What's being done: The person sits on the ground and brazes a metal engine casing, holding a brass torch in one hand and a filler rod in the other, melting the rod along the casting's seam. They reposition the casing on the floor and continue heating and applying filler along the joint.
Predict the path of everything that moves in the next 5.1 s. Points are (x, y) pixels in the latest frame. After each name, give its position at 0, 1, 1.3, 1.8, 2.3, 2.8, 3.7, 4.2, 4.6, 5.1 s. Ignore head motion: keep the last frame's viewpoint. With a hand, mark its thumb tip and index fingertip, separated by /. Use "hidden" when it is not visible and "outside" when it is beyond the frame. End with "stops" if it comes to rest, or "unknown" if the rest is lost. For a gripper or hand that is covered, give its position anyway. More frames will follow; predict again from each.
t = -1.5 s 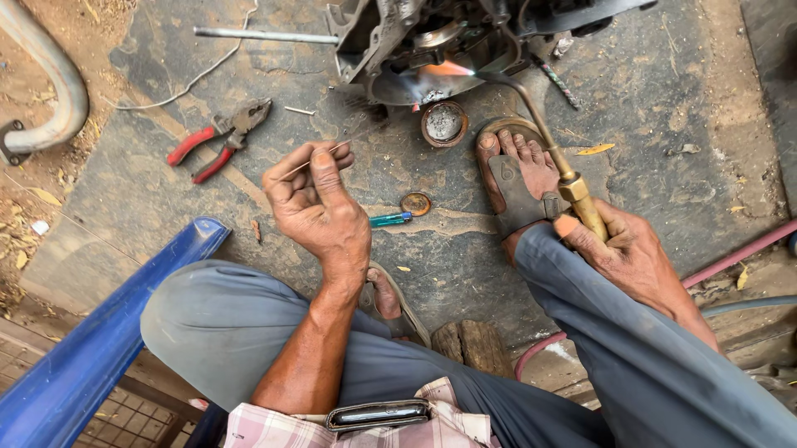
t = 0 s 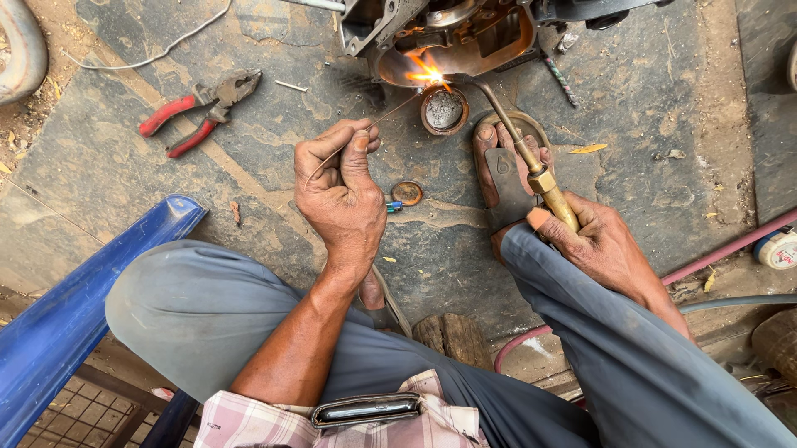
brass gas torch: (533, 165) (636, 63) (652, 31) outside outside outside outside outside outside outside
thin filler rod: (361, 132) outside outside outside outside outside outside outside outside outside
left hand: (360, 138)/(347, 138) outside outside outside outside outside outside outside outside outside
right hand: (531, 220)/(537, 228) (636, 124)/(637, 148) (658, 97)/(653, 125) (673, 49)/(681, 86) (689, 16)/(679, 49) outside outside outside outside outside

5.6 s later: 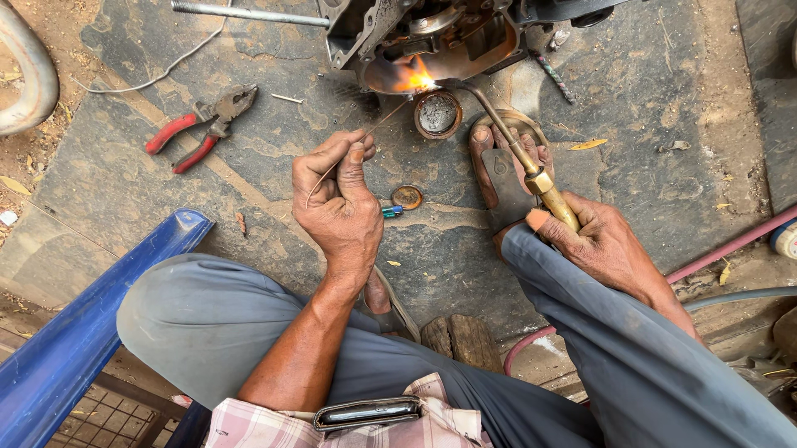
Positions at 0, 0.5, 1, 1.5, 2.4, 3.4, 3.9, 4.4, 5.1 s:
brass gas torch: (529, 165) (538, 168) (541, 172) (542, 173) (543, 170) (553, 165) (554, 166) (555, 162) (554, 160)
thin filler rod: (360, 137) (369, 141) (370, 140) (371, 143) (377, 139) (382, 136) (383, 132) (381, 125) (385, 122)
left hand: (356, 149)/(345, 149) (365, 151)/(354, 150) (367, 150)/(357, 149) (369, 152)/(359, 150) (376, 147)/(365, 147) (380, 145)/(369, 143) (379, 141)/(368, 141) (376, 137)/(365, 137) (379, 133)/(368, 133)
right hand: (532, 220)/(536, 226) (539, 221)/(534, 204) (544, 225)/(544, 223) (544, 224)/(543, 230) (546, 223)/(548, 228) (555, 218)/(549, 205) (557, 217)/(550, 207) (558, 213)/(555, 218) (559, 211)/(557, 215)

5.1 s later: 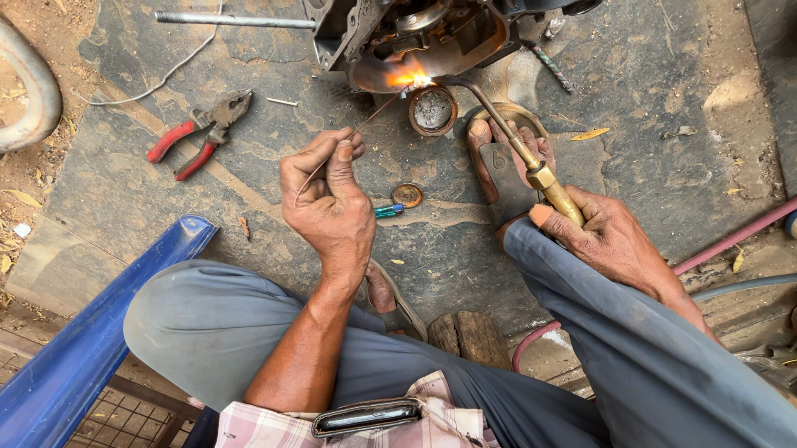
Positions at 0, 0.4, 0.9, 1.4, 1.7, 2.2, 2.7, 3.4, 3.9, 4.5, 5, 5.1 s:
brass gas torch: (530, 162) (534, 159) (540, 155) (539, 185) (497, 188) (481, 195) (487, 196) (510, 192) (523, 170) stops
thin filler rod: (350, 134) (354, 131) (359, 128) (299, 167) (272, 181) (270, 185) (279, 185) (302, 174) (329, 143) (335, 145) (345, 142) (348, 140)
left hand: (345, 146)/(334, 146) (347, 143)/(336, 144) (350, 142)/(339, 143) (283, 170)/(263, 164) (263, 184)/(250, 178) (263, 185)/(250, 180) (275, 185)/(262, 180) (291, 181)/(273, 176) (325, 158)/(306, 154) (331, 159)/(315, 158) (340, 156)/(326, 156) (342, 155)/(329, 155)
right hand: (536, 214)/(537, 217) (541, 213)/(544, 217) (549, 211)/(545, 200) (555, 239)/(557, 240) (517, 241)/(527, 244) (503, 248)/(506, 244) (509, 249)/(512, 239) (530, 249)/(530, 234) (527, 223)/(531, 220) (520, 237)/(530, 229) (523, 234)/(530, 222) (524, 233)/(531, 223)

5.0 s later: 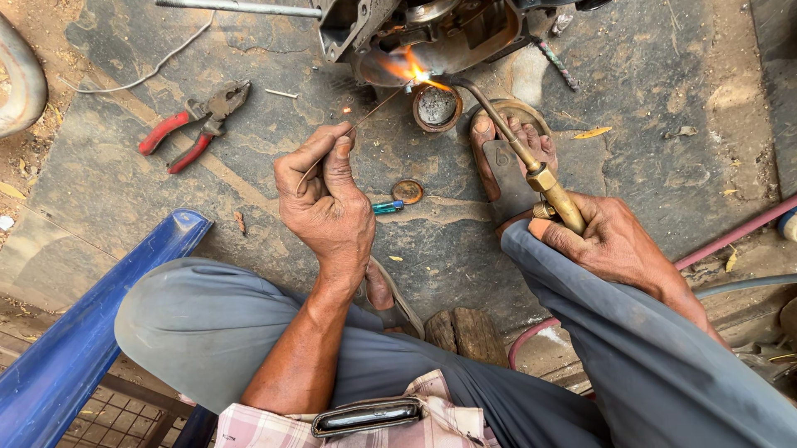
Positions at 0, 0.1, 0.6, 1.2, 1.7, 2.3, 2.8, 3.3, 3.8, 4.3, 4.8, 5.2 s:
brass gas torch: (530, 163) (532, 162) (537, 161) (536, 163) (538, 163) (541, 161) (546, 160) (548, 158) (553, 160) stops
thin filler rod: (349, 129) (351, 127) (357, 127) (362, 130) (367, 133) (371, 129) (379, 127) (384, 126) (387, 128) stops
left hand: (343, 144)/(328, 143) (345, 143)/(331, 143) (351, 143)/(337, 143) (355, 146)/(341, 146) (360, 148)/(346, 148) (363, 144)/(349, 144) (371, 141)/(357, 144) (377, 141)/(364, 143) (378, 141)/(365, 145) stops
right hand: (533, 231)/(540, 218) (535, 230)/(540, 219) (544, 214)/(552, 223) (547, 216)/(552, 221) (548, 217)/(556, 223) (550, 215)/(560, 219) (554, 213)/(566, 218) (560, 212)/(570, 218) (562, 214)/(576, 223) stops

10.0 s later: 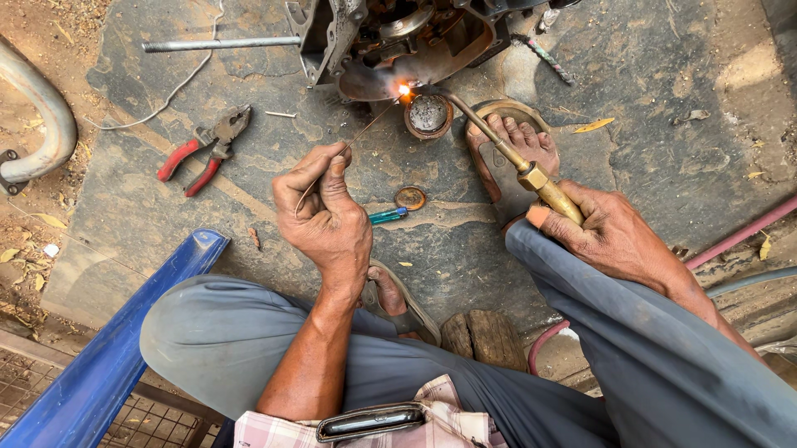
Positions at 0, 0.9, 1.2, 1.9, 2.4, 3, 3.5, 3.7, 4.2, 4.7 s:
brass gas torch: (521, 163) (518, 162) (520, 163) (524, 161) (525, 160) (525, 163) (523, 167) (533, 165) (571, 167) (491, 198)
thin filler rod: (346, 144) (344, 144) (346, 141) (333, 142) (330, 141) (333, 140) (314, 147) (307, 154) (289, 176) (256, 206)
left hand: (338, 161)/(325, 163) (335, 161)/(322, 164) (336, 161)/(324, 163) (326, 162)/(313, 165) (325, 161)/(312, 164) (325, 166)/(314, 168) (306, 174)/(293, 174) (298, 176)/(282, 176) (281, 184)/(262, 183) (244, 214)/(226, 209)
right hand: (534, 219)/(551, 224) (532, 218)/(547, 223) (537, 222)/(549, 220) (540, 222)/(554, 227) (544, 223)/(553, 218) (543, 226)/(554, 228) (545, 231)/(551, 226) (548, 230)/(551, 226) (576, 234)/(568, 224) (518, 258)/(530, 255)

